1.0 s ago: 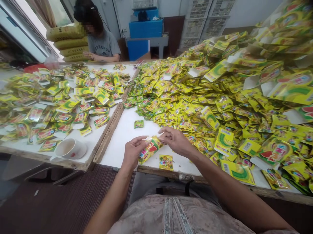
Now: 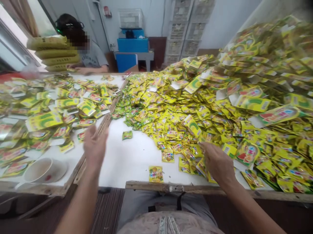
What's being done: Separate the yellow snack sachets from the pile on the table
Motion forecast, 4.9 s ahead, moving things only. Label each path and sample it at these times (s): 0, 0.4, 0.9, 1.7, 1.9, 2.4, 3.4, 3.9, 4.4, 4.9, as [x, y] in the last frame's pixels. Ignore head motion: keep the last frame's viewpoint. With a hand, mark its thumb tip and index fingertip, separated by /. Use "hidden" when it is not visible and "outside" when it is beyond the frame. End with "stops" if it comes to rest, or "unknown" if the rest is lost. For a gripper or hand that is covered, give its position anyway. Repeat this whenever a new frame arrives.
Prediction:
yellow watermelon snack box: [207, 148] [140, 159] [126, 161] [115, 158] [118, 157] [122, 159] [126, 163] [131, 161] hidden hidden
green snack sachet: [128, 135] [128, 135] [128, 135] [128, 137] [134, 133] [131, 146] [133, 151] hidden hidden hidden
yellow watermelon snack box: [193, 126] [193, 126] [193, 126] [193, 126] [193, 126] [193, 126] [193, 126] [193, 126] [192, 122] [145, 154]
left hand: [116, 133]/[103, 126] [142, 156]/[140, 151] [127, 155]/[129, 152] [114, 153]/[114, 150] [117, 152]/[117, 150] [122, 154]/[124, 149] [129, 154]/[130, 150] [133, 151]/[133, 146] [80, 116]/[52, 111] [144, 149]/[142, 143]
right hand: [207, 151]/[199, 145] [157, 145]/[153, 135] [139, 141]/[140, 142] [133, 138]/[126, 137] [133, 138]/[131, 137] [128, 144]/[137, 147] [132, 156]/[132, 156] [133, 156]/[135, 157] [183, 128]/[191, 119] [149, 136]/[147, 132]

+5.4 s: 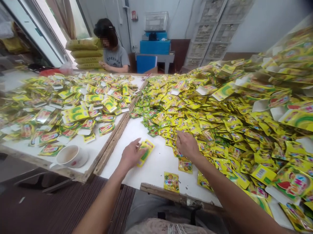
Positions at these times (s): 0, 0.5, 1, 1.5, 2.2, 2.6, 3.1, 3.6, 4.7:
yellow watermelon snack box: [145, 153] [138, 146] [144, 159] [144, 159] [140, 158] [141, 162] [145, 164] [146, 164] hidden
yellow snack sachet: [177, 139] [162, 149] [152, 145] hidden hidden hidden hidden hidden hidden
green snack sachet: hidden hidden hidden hidden [151, 145] [150, 151] [152, 152] hidden hidden
left hand: [149, 150]/[144, 141] [138, 150]/[138, 142] [144, 152]/[144, 148] [144, 153]/[143, 149] [141, 150]/[140, 146] [144, 154]/[144, 150] [149, 156]/[148, 150] [149, 156]/[149, 150] unknown
right hand: [178, 139]/[174, 133] [161, 147]/[163, 147] [151, 148]/[156, 147] [151, 144]/[151, 143] [153, 145]/[153, 142] [152, 151]/[151, 151] [152, 154]/[152, 154] [154, 156]/[151, 156] [147, 119]/[146, 117]

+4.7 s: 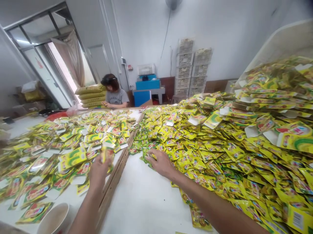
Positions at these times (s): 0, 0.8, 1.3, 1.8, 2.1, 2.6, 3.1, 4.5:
bunch of green sachets: [148, 156] [152, 167] [151, 170] [153, 170] [151, 166] [151, 166] hidden hidden
yellow watermelon snack box: [172, 119] [172, 119] [172, 119] [173, 118] [156, 132] [147, 189] [132, 200] [132, 200]
green snack sachet: hidden hidden hidden hidden hidden hidden [169, 172] [181, 188]
right hand: [145, 159]/[145, 155] [127, 144]/[130, 137] [142, 163]/[143, 157] [172, 121]/[168, 119] [160, 133]/[157, 132] [172, 166]/[169, 158] [171, 174]/[171, 170] [179, 186]/[179, 187]

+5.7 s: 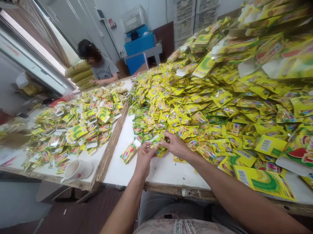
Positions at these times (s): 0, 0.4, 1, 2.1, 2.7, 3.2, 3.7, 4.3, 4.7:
yellow watermelon snack box: [130, 152] [132, 147] [149, 155] [151, 155] [152, 156] [151, 161] [97, 128] hidden hidden
yellow snack sachet: [159, 149] [158, 143] [158, 143] hidden hidden hidden hidden hidden hidden
left hand: [158, 145]/[153, 144] [142, 145]/[132, 139] [148, 150]/[146, 150] [151, 147]/[150, 142] [151, 148]/[150, 144] [154, 151]/[152, 146] [106, 125]/[95, 123] [146, 134]/[145, 131] [148, 134]/[143, 139]
right hand: [157, 142]/[161, 142] [157, 141]/[161, 138] [158, 141]/[161, 140] [159, 141]/[159, 139] [155, 149]/[154, 135] [156, 151]/[151, 137] [176, 127]/[176, 125] [170, 130]/[171, 129] [168, 129]/[170, 129]

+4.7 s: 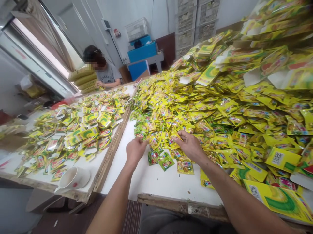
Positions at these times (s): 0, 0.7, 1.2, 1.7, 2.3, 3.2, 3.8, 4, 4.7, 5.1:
yellow snack sachet: [175, 138] [164, 144] [170, 145] [146, 163] [161, 153] hidden hidden hidden hidden hidden
green snack sachet: [165, 161] [165, 161] [165, 161] [158, 155] [169, 160] [284, 163] [170, 148] [168, 151] [169, 155] [159, 151]
yellow watermelon snack box: [275, 200] [275, 200] [275, 200] [275, 200] [275, 200] [207, 159] [151, 160] [153, 162] [155, 168] [152, 168]
left hand: [150, 141]/[144, 147] [164, 145]/[159, 144] [168, 144]/[164, 142] [147, 158]/[141, 157] [167, 159]/[158, 155] [210, 166]/[210, 156] [148, 157]/[147, 153] [152, 160]/[149, 154] [153, 161]/[152, 155] [151, 162]/[148, 155]
right hand: [172, 138]/[174, 137] [166, 141]/[167, 143] [171, 141]/[175, 146] [169, 167]/[164, 166] [166, 155]/[167, 152] [266, 161]/[264, 153] [168, 152]/[167, 148] [165, 154]/[166, 150] [169, 152]/[168, 156] [161, 157]/[159, 150]

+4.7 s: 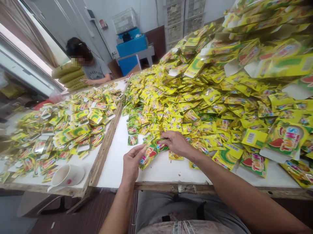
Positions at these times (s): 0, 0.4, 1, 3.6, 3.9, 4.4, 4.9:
green snack sachet: [161, 144] [151, 141] hidden hidden hidden hidden hidden
yellow watermelon snack box: [148, 156] [145, 157] [132, 155] hidden hidden hidden hidden
yellow watermelon snack box: [228, 156] [228, 156] [228, 156] [228, 156] [227, 156] [179, 142] [160, 166]
green snack sachet: hidden hidden hidden [247, 156] [264, 163] [194, 154] [167, 142]
left hand: [146, 150]/[144, 145] [144, 151]/[141, 146] [128, 150]/[128, 146] [195, 160]/[190, 158] [226, 172]/[222, 153] [175, 141]/[172, 135] [166, 161]/[162, 153]
right hand: [160, 141]/[159, 145] [153, 146]/[151, 140] [145, 148]/[144, 141] [245, 151]/[241, 152] [270, 158]/[264, 158] [191, 151]/[188, 151] [169, 140]/[168, 138]

